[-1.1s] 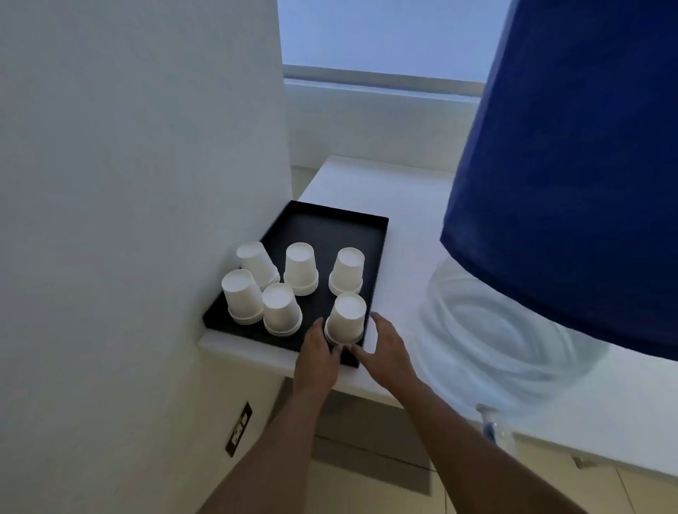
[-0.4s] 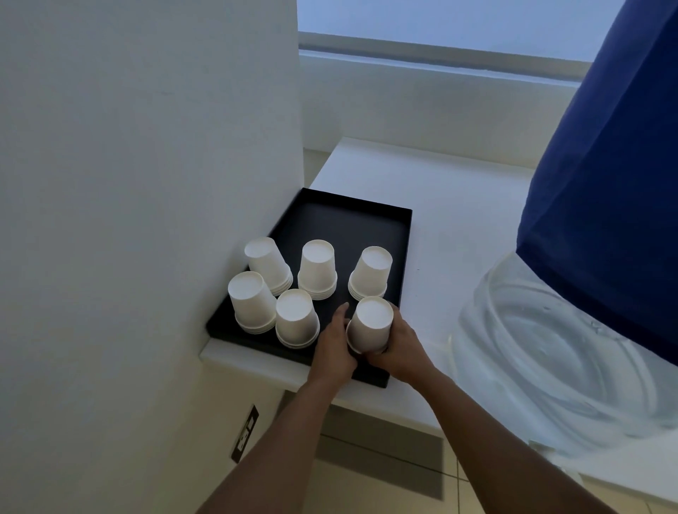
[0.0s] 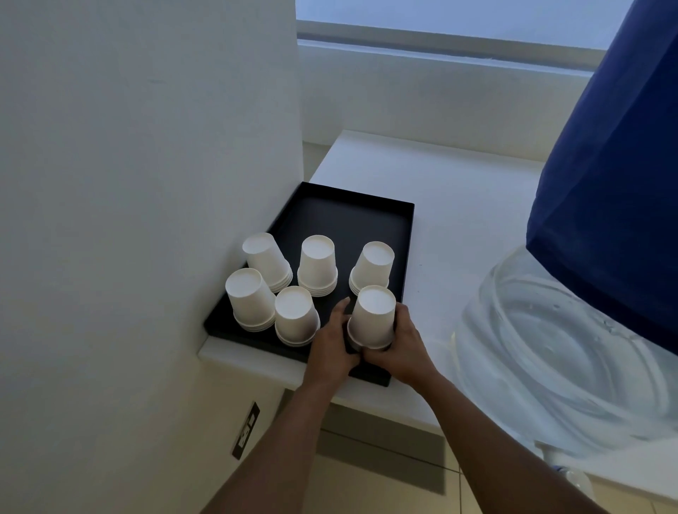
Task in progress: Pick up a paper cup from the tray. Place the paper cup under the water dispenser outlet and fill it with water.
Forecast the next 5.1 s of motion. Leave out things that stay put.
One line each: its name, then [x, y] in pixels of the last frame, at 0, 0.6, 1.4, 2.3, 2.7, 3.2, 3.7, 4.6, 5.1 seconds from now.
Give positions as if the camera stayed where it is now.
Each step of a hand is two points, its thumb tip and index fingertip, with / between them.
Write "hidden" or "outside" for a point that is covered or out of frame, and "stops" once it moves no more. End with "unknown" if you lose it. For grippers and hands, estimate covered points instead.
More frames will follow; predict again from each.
white paper cup: [373, 316] [372, 312] [406, 300] outside outside [562, 512] [556, 512] stops
white dispenser tap lever: [576, 483] [576, 483] [576, 483] [576, 483] [576, 483] [580, 491] [583, 498] [578, 474] [578, 473]
left hand: [363, 354]/[346, 295] [375, 345]/[347, 304] [364, 355]/[345, 307] outside outside outside/[600, 477] outside/[594, 474] [589, 470]/[581, 460] [585, 470]/[580, 461]
right hand: [358, 351]/[380, 305] [353, 344]/[384, 306] [377, 335]/[416, 293] outside outside/[519, 507] outside/[541, 476] outside/[536, 474] outside/[537, 476] outside/[542, 482]

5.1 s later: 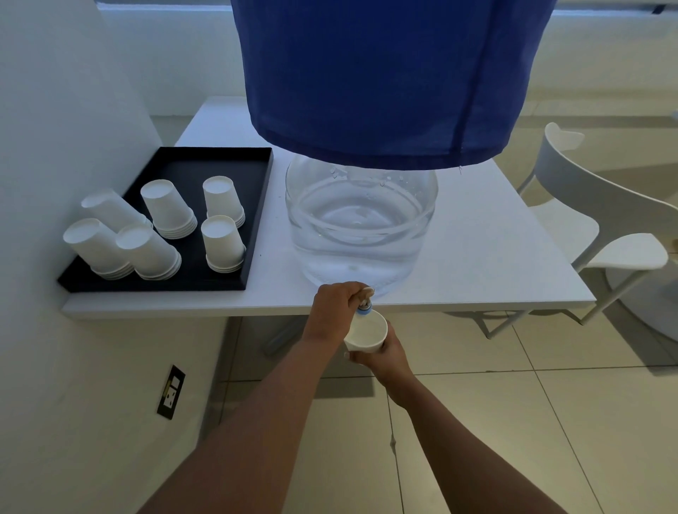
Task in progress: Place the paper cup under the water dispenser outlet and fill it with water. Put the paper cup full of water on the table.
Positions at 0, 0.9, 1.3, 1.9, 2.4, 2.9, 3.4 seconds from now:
white paper cup: [367, 333] [367, 333] [368, 333] [370, 337] [376, 348] [429, 347] [474, 279]
white dispenser tap lever: [366, 295] [366, 295] [367, 299] [371, 311] [366, 307] stops
left hand: [366, 289]/[369, 287] [364, 290]/[367, 289] [361, 297]/[369, 286] [362, 323]/[371, 297] [388, 369]/[342, 326] [444, 369]/[417, 330] [492, 292]/[461, 262]
right hand: [343, 356]/[364, 319] [345, 356]/[364, 319] [344, 357]/[364, 319] [343, 358]/[362, 322] [360, 368]/[376, 334] [411, 370]/[429, 333] [454, 300]/[473, 267]

